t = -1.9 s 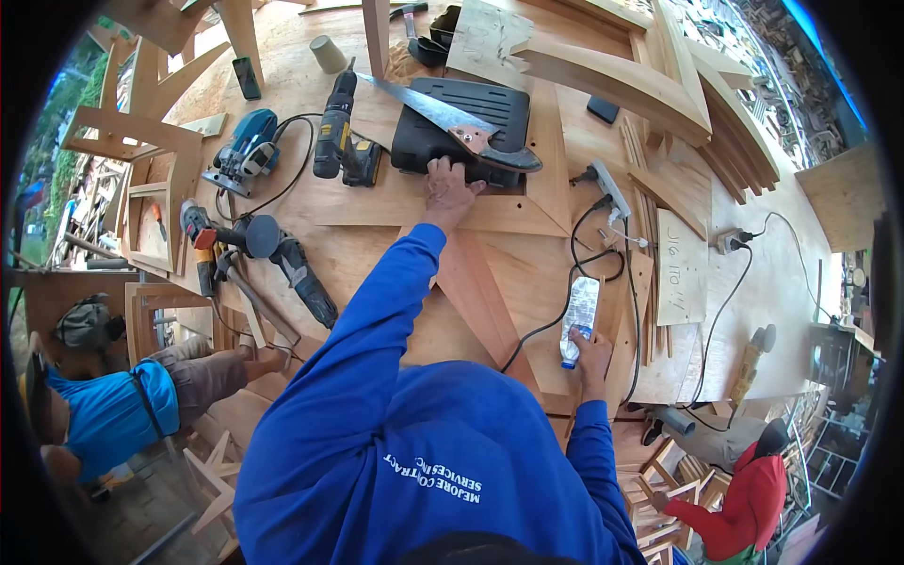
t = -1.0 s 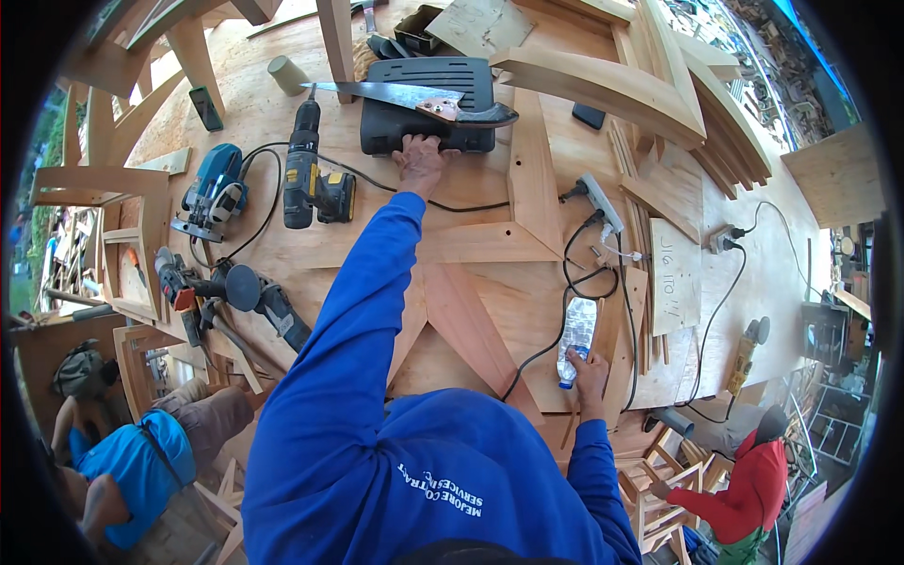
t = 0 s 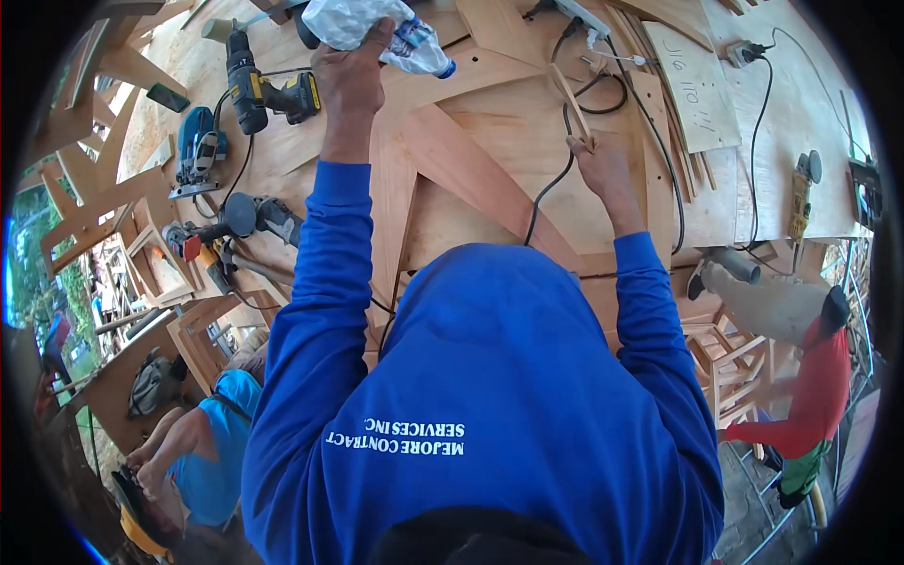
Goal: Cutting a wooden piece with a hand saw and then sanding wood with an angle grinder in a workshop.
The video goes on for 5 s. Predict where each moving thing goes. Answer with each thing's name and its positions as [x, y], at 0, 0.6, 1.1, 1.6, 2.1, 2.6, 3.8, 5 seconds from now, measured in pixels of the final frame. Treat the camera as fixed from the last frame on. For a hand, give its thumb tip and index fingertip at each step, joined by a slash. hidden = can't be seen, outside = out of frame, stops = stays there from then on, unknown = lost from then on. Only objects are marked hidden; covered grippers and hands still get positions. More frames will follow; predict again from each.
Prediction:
crumpled plastic glue bottle with blue cap: [379, 28] [429, 25] [478, 47] [469, 47] [459, 55] [446, 54] hidden [383, 23]
thin wooden strip: [571, 105] [560, 87] hidden hidden hidden hidden hidden hidden
left hand: [386, 22]/[370, 12] [413, 5]/outside [469, 32]/[469, 19] [457, 25]/[452, 13] [445, 36]/[440, 26] [470, 46]/[458, 30] [457, 40]/[452, 30] [444, 35]/[424, 19]
right hand: [566, 144]/[581, 152] [545, 99]/[566, 81] [458, 17]/[452, 22] [457, 16]/[455, 11] [455, 34]/[452, 33] [474, 52]/[476, 46] [461, 43]/[458, 28] [503, 57]/[492, 52]

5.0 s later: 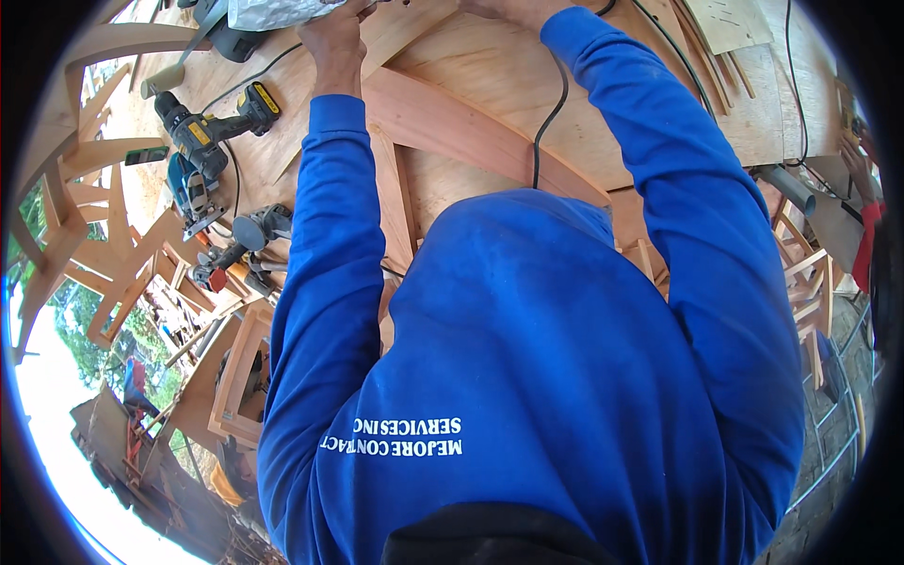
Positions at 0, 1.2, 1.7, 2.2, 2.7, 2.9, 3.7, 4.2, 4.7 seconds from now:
crumpled plastic glue bottle with blue cap: [290, 10] [325, 1] [379, 12] [316, 20] [359, 15] [362, 19] [296, 32] [311, 58] outside
thin wooden strip: hidden hidden hidden hidden hidden hidden outside [415, 23] hidden
left hand: outside outside outside outside outside outside [339, 2]/[324, 1] [364, 27]/[351, 27] outside
right hand: outside outside outside outside outside outside outside [427, 22]/outside outside

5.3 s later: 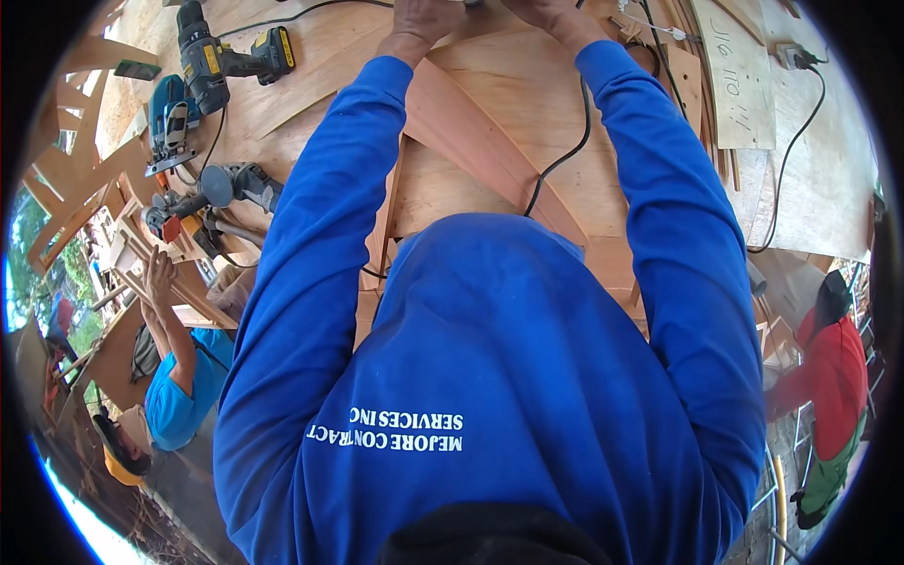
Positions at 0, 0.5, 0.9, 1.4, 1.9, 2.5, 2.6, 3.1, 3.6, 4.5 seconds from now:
crumpled plastic glue bottle with blue cap: [470, 3] [476, 11] outside [394, 5] [463, 56] [468, 40] [458, 49] [436, 69] [383, 47] [386, 5]
left hand: outside outside outside outside [453, 77]/[470, 53] [470, 72]/[460, 56] [470, 71]/[459, 53] [454, 66]/[438, 49] [413, 28]/[405, 2] outside
right hand: outside outside outside [437, 1]/outside outside [478, 68]/[468, 69] [474, 75]/[462, 78] [440, 103]/[437, 100] [483, 50]/[497, 40] [494, 43]/[490, 21]

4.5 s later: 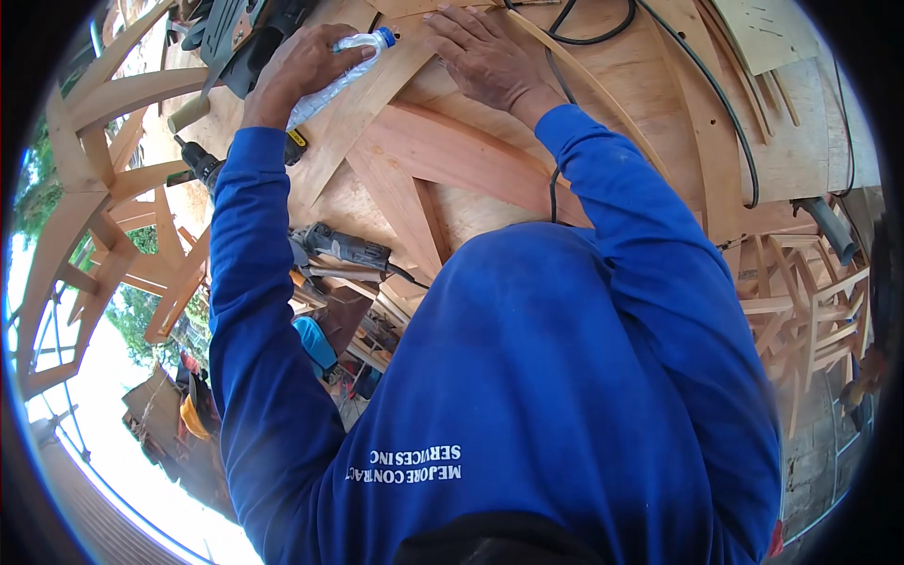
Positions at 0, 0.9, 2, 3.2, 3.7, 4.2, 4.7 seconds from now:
crumpled plastic glue bottle with blue cap: [336, 76] [349, 65] [355, 65] [318, 31] [299, 14] outside [279, 13]
left hand: [370, 49]/[355, 32] [379, 30]/[349, 27] [379, 38]/[351, 32] outside/[306, 6] outside outside outside
right hand: [452, 57]/[432, 39] [448, 48]/[429, 26] [455, 51]/[437, 34] [432, 73]/[416, 21] [423, 77]/[409, 21] [424, 77]/[409, 22] [432, 76]/[419, 18]

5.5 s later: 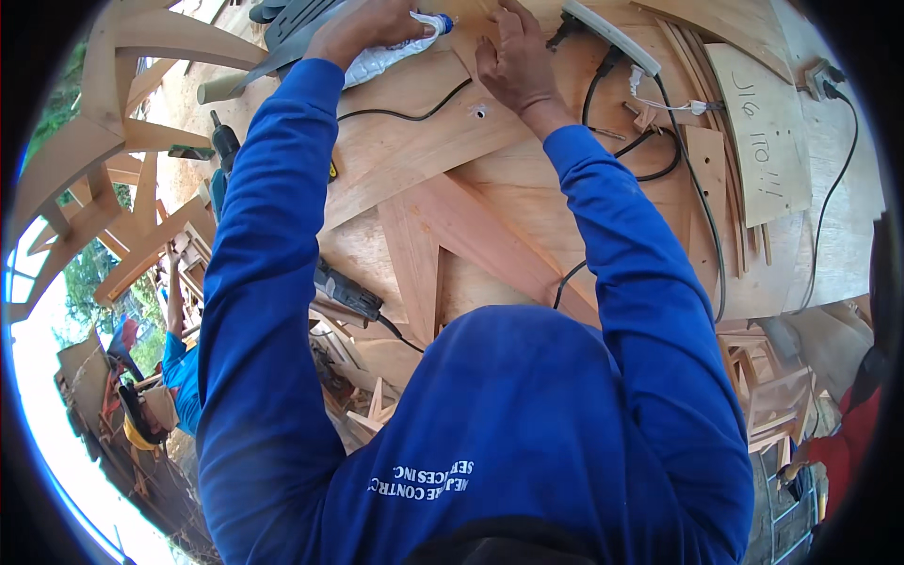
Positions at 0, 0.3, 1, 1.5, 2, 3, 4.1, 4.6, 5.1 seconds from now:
crumpled plastic glue bottle with blue cap: [393, 51] [391, 42] [394, 40] [385, 40] [382, 31] [363, 91] [371, 60] outside outside
left hand: [424, 26]/[402, 14] [428, 22]/[403, 11] [447, 29]/[440, 14] [427, 19]/[397, 16] [413, 20]/[394, 12] [404, 49]/[382, 53] [339, 35]/[338, 34] outside outside
right hand: [477, 38]/[493, 8] [488, 39]/[498, 5] [479, 44]/[491, 4] [485, 42]/[495, 3] [485, 44]/[498, 2] [448, 64]/[452, 28] [456, 65]/[457, 28] [445, 66]/[457, 18] [455, 73]/[460, 22]

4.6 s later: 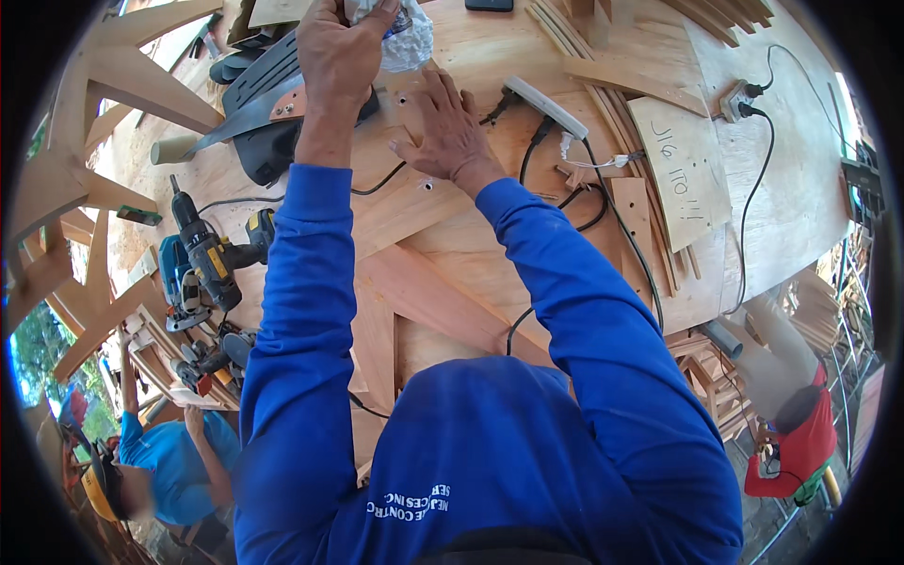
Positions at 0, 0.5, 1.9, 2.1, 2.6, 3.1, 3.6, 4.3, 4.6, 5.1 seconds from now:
crumpled plastic glue bottle with blue cap: [398, 28] [494, 34] [321, 103] [355, 118] [297, 221] [120, 229] [199, 197] [209, 191] stops
thin wooden strip: hidden hidden [495, 163] [495, 163] [495, 163] [495, 163] [495, 163] [495, 163] [495, 163] [549, 237]
left hand: outside [494, 4]/[473, 6] [370, 99]/[363, 94] [390, 117]/[386, 109] [292, 199]/[291, 190] [84, 265]/[85, 267] [179, 249]/[186, 241] [185, 322]/[189, 302] [326, 333]/[322, 317] [374, 356]/[361, 338]
right hand: [395, 142]/[406, 93] [402, 148]/[408, 97] [424, 121]/[430, 89] [422, 122]/[431, 86] [394, 128]/[409, 80] [424, 128]/[419, 94] [396, 95]/[448, 71] [460, 159]/[455, 130] [621, 265]/[629, 253] [570, 271]/[574, 254]

